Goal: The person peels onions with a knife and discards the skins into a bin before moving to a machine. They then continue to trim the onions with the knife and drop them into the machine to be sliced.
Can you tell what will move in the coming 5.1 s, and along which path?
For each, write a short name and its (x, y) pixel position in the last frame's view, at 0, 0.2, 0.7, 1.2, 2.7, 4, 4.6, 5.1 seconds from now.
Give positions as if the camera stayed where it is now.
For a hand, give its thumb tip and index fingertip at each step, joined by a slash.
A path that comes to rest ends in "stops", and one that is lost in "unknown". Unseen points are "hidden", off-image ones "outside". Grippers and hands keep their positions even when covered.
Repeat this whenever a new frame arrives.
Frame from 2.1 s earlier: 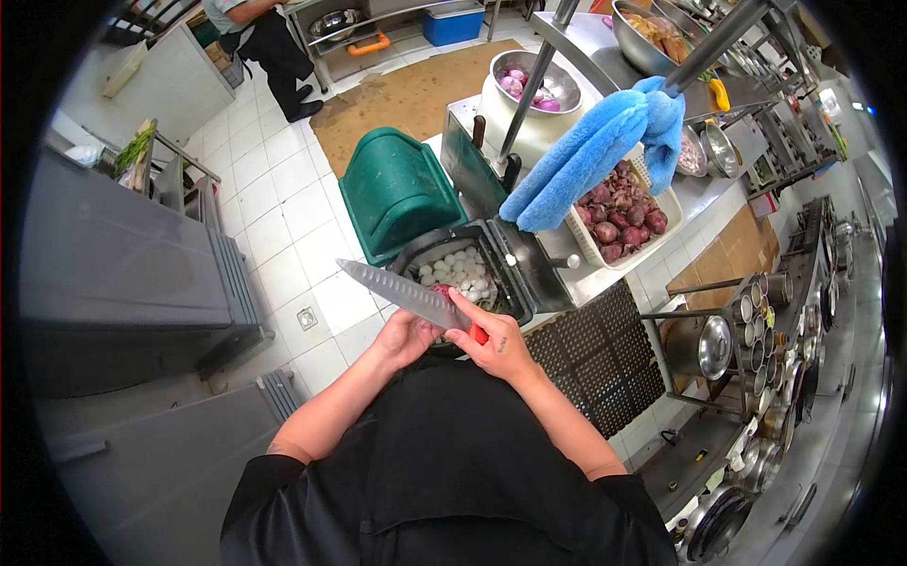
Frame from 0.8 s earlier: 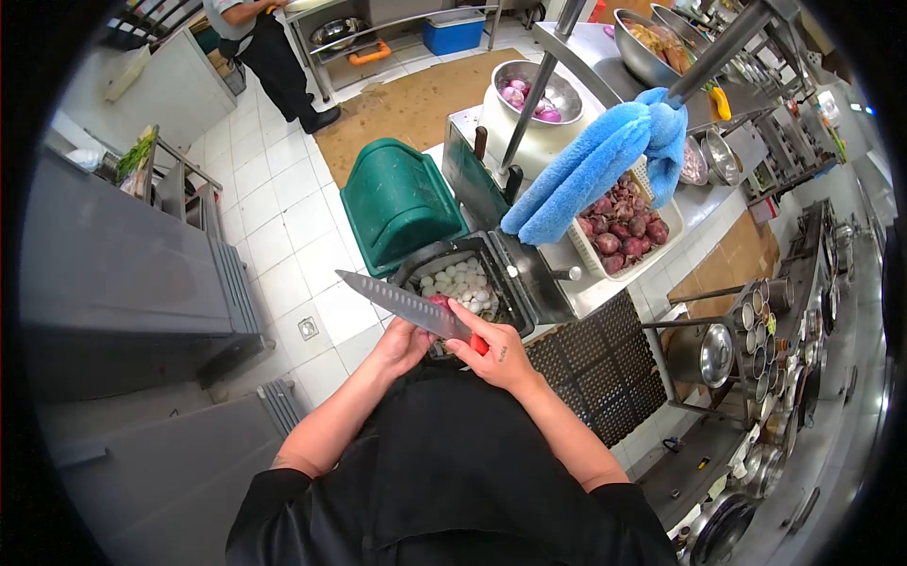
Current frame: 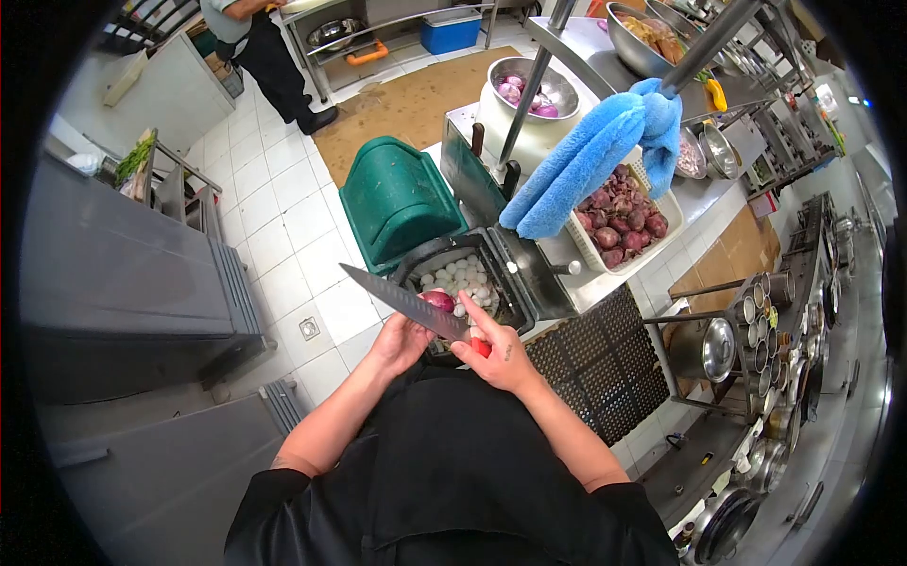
red-handled chef's knife: (418, 308) (424, 300) (439, 289) (407, 312) (453, 272) (414, 310) (443, 279) (435, 286)
right hand: (457, 347)/(467, 293) (456, 343)/(459, 297) (467, 330)/(473, 292) (446, 349)/(447, 301) (468, 311)/(469, 280) (452, 347)/(455, 296) (470, 320)/(469, 290) (463, 330)/(473, 285)

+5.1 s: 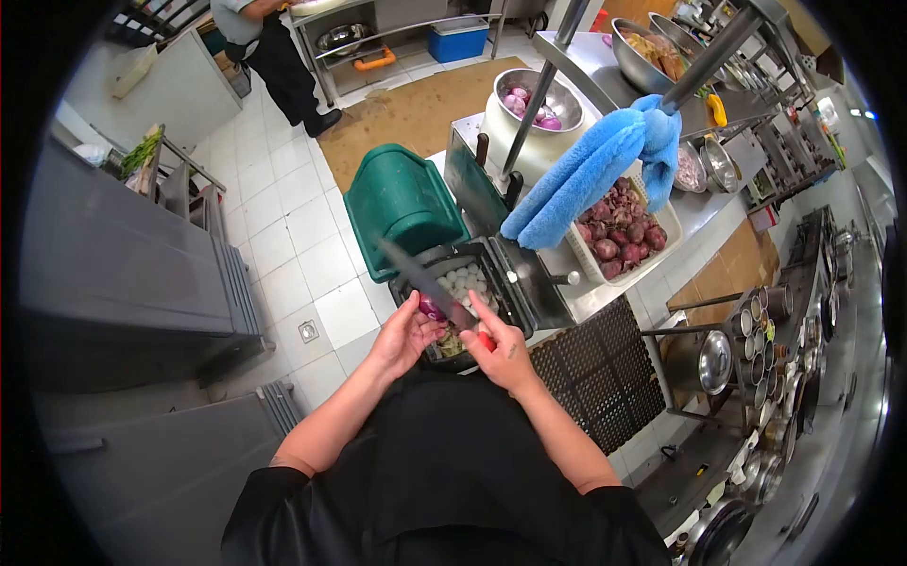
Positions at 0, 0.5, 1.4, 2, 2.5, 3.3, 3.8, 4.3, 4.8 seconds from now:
red-handled chef's knife: (437, 291) (410, 316) (409, 320) (430, 296) (412, 302) (415, 301) (465, 268) (408, 307) (470, 278)
left hand: (409, 293)/(438, 295) (413, 301)/(434, 297) (411, 304)/(440, 300) (407, 296)/(434, 286) (424, 315)/(430, 287) (416, 310)/(431, 299) stops
right hand: (463, 335)/(474, 292) (447, 356)/(450, 310) (449, 360)/(451, 312) (457, 339)/(470, 295) (447, 345)/(458, 293) (452, 343)/(462, 289) (476, 308)/(481, 280) (447, 344)/(450, 297) (477, 312)/(477, 285)

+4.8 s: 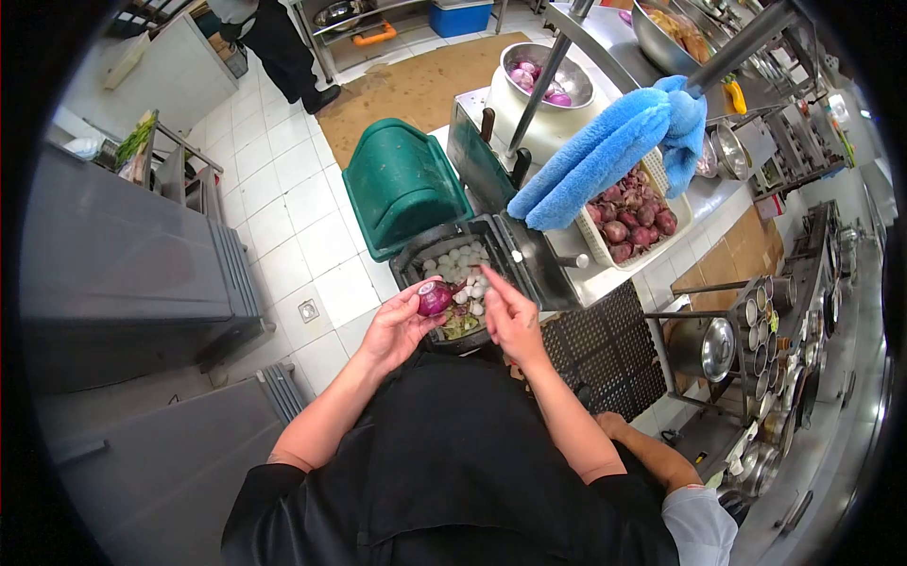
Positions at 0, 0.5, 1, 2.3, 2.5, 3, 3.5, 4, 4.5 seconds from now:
red-handled chef's knife: (475, 262) (404, 298) (439, 276) (415, 292) (449, 271) (407, 298) (467, 247) (413, 295) (466, 262)
right hand: (483, 299)/(482, 270) (447, 338)/(452, 285) (465, 323)/(472, 278) (453, 336)/(457, 288) (469, 311)/(469, 279) (451, 340)/(454, 288) (481, 301)/(479, 277) (455, 339)/(459, 285) (479, 299)/(473, 278)

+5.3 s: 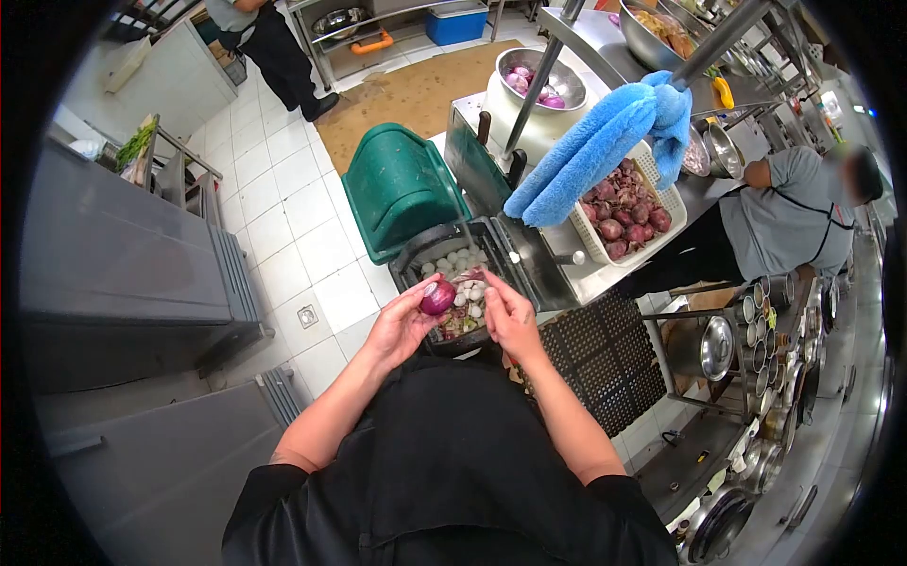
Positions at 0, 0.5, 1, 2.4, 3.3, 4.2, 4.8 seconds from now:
red-handled chef's knife: (476, 258) (414, 293) (464, 260) (415, 297) (406, 303) (477, 258) (408, 292)
left hand: (420, 290)/(440, 276) (421, 290)/(434, 272) (414, 284)/(433, 272) (427, 312)/(425, 284) (412, 296)/(433, 273) (416, 296)/(438, 275) (425, 300)/(432, 270)
right hand: (483, 295)/(481, 273) (452, 334)/(456, 286) (480, 303)/(483, 273) (451, 337)/(451, 295) (449, 343)/(464, 282) (480, 301)/(484, 269) (448, 334)/(460, 278)

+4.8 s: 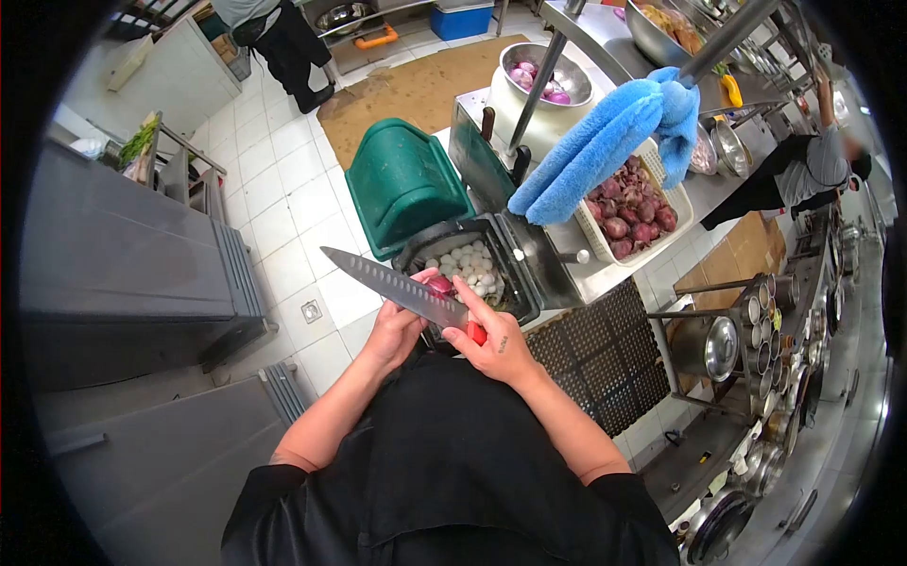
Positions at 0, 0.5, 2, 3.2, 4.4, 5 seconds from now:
red-handled chef's knife: (407, 291) (446, 270) (413, 302) (409, 296) (480, 270) (486, 283)
small red onion: (437, 289) (434, 301) (432, 302) (430, 291) (407, 280) (418, 186)
left hand: (425, 300)/(432, 269) (420, 300)/(437, 283) (424, 310)/(432, 288) (412, 298)/(426, 271) (387, 270)/(429, 267) (394, 178)/(427, 173)
right hand: (447, 335)/(460, 278) (467, 315)/(470, 278) (452, 344)/(453, 298) (451, 340)/(460, 282) (495, 292)/(480, 300) (490, 314)/(491, 295)

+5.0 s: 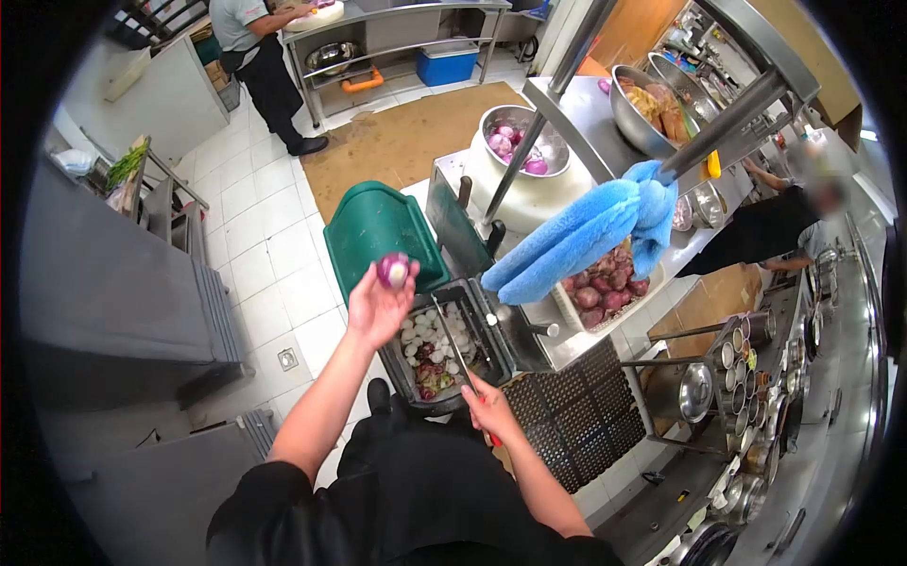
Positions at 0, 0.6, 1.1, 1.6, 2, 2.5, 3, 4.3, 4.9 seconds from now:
red-handled chef's knife: (459, 359) (479, 373) (464, 338) (452, 369) (499, 376) (542, 421) (555, 426) (410, 379) (424, 389)
large unpeeled red onion: hidden hidden hidden hidden hidden hidden (649, 282) (423, 379) (434, 384)
left hand: (371, 261)/(403, 257) (461, 156)/(456, 150) (448, 355)/(455, 354) (435, 362)/(434, 363) (494, 392)/(485, 401) (649, 286)/(658, 284) (654, 280)/(656, 266) (433, 387)/(429, 369) (444, 397)/(436, 373)
right hand: (462, 389)/(464, 369) (481, 416)/(493, 386) (476, 389)/(486, 350) (498, 389)/(506, 380) (519, 423)/(528, 409) (548, 466)/(558, 439) (554, 469)/(567, 443) (456, 405)/(462, 394) (474, 410)/(477, 402)

